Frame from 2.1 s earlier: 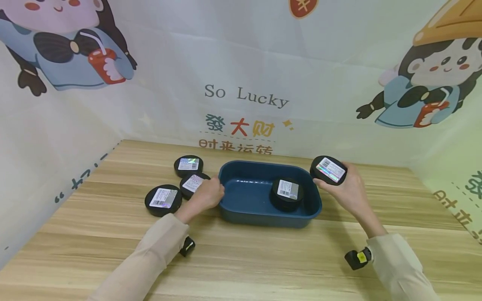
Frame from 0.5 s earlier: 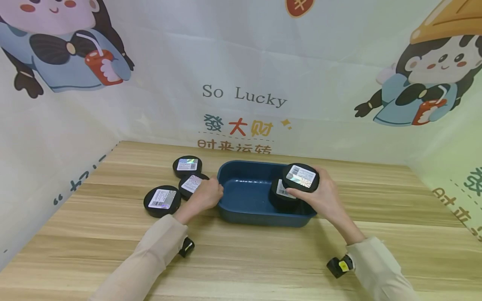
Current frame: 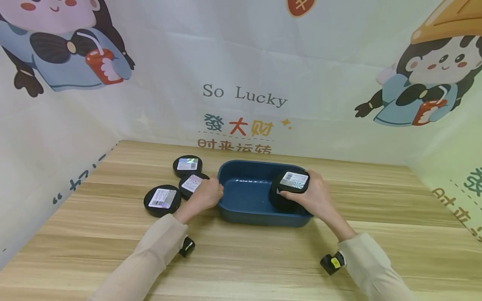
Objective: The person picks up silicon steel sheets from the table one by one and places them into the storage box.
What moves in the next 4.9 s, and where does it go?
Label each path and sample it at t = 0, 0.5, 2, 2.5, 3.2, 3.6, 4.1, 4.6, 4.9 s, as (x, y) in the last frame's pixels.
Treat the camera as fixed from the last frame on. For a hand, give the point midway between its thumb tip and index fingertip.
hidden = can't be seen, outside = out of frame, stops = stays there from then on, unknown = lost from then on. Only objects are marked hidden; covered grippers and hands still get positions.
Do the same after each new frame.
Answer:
right hand: (285, 179) (284, 181) (281, 181) (280, 181) (284, 180) (299, 175) (304, 187) (301, 191) (301, 192)

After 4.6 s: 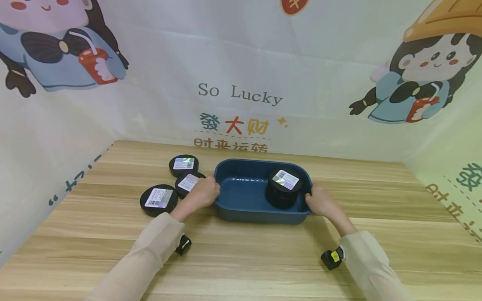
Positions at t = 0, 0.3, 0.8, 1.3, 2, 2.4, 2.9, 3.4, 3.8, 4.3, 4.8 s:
black round disc with label: (159, 200) (159, 200) (159, 200) (159, 200) (159, 200) (159, 200) (163, 199) (161, 199) (159, 191) (162, 175) (182, 174)
left hand: (213, 181) (213, 180) (218, 181) (196, 173) (157, 194) (155, 204) (159, 199) (158, 202) (157, 192) (163, 175) (181, 172)

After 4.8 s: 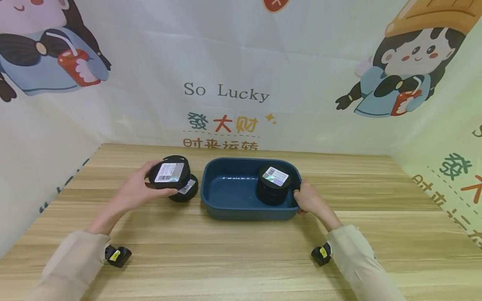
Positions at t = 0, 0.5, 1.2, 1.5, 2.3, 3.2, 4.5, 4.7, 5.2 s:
black round disc with label: (169, 175) (190, 175) (215, 177) (227, 180) (237, 181) (237, 187) (233, 191) stops
left hand: (169, 173) (189, 173) (213, 175) (222, 177) (231, 178) (232, 187) (226, 194) (226, 193) (227, 188)

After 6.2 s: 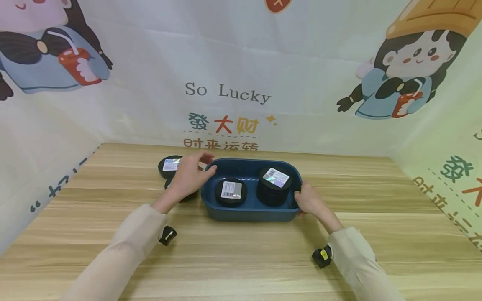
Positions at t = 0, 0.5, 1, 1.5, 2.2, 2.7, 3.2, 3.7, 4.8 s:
black round disc with label: (181, 190) (181, 190) (181, 190) (181, 190) (181, 190) (181, 190) (183, 185) (181, 185) (173, 170)
left hand: (212, 161) (190, 162) (176, 173) (176, 187) (179, 190) (181, 190) (179, 187) (179, 188) (171, 171)

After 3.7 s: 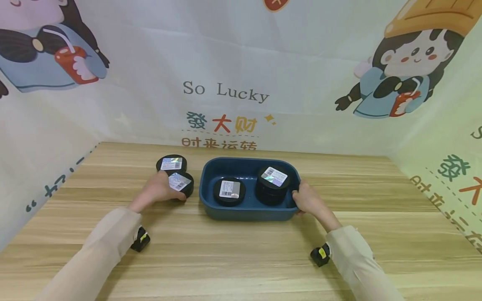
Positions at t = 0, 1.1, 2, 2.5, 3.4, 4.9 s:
black round disc with label: (178, 184) (171, 170) (176, 162) (189, 161) (219, 169) (231, 183)
left hand: (177, 187) (169, 170) (174, 163) (188, 162) (216, 168) (225, 179)

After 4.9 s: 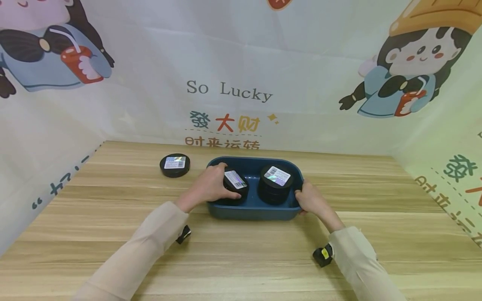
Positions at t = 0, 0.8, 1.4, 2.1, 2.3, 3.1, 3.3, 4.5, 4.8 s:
left hand: (228, 178) (227, 186) (227, 188) (228, 185) (229, 185) (226, 178) (225, 173) (185, 160) (176, 163)

